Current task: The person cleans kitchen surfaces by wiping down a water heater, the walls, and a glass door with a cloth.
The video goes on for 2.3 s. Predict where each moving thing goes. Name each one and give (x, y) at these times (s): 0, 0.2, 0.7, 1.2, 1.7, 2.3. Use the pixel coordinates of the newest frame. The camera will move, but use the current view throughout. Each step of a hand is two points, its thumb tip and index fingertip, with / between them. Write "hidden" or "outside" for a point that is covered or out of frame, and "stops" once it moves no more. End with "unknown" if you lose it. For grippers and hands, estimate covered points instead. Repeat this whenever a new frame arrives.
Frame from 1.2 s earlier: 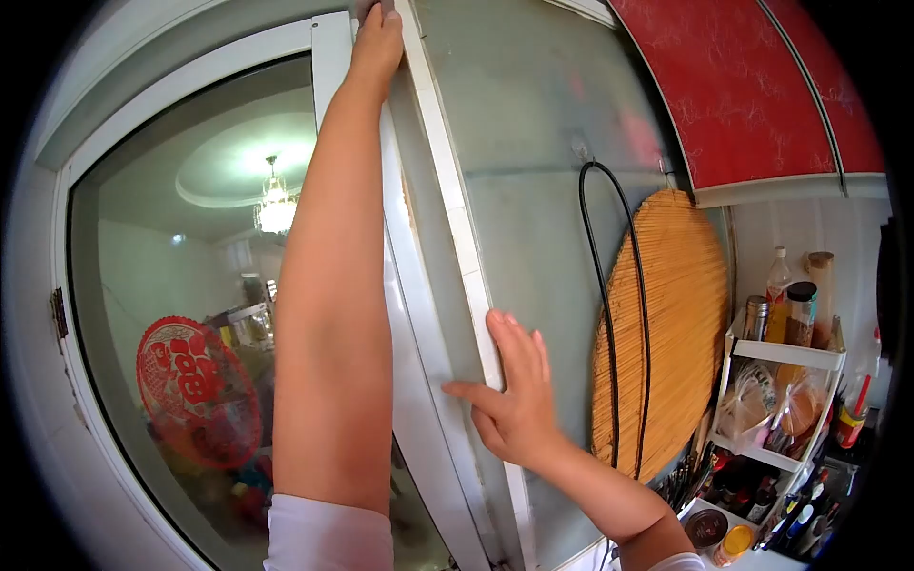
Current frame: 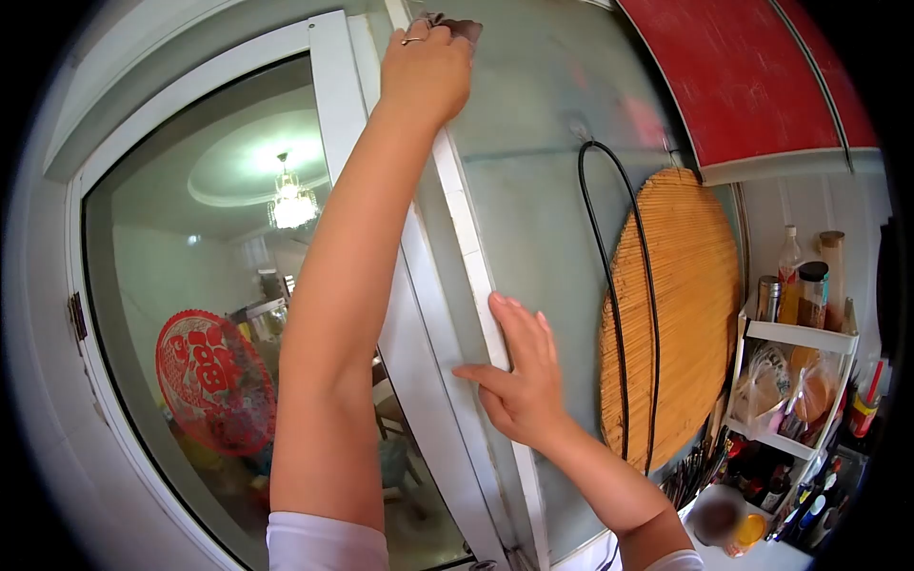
small grey-brown cloth: (454, 29) (550, 89) (444, 19) (418, 23) (407, 18) (513, 234)
left hand: (456, 64)/(457, 42) (551, 138)/(562, 113) (432, 44)/(450, 25) (416, 38)/(408, 31) (400, 16)/(399, 4) (491, 250)/(507, 233)

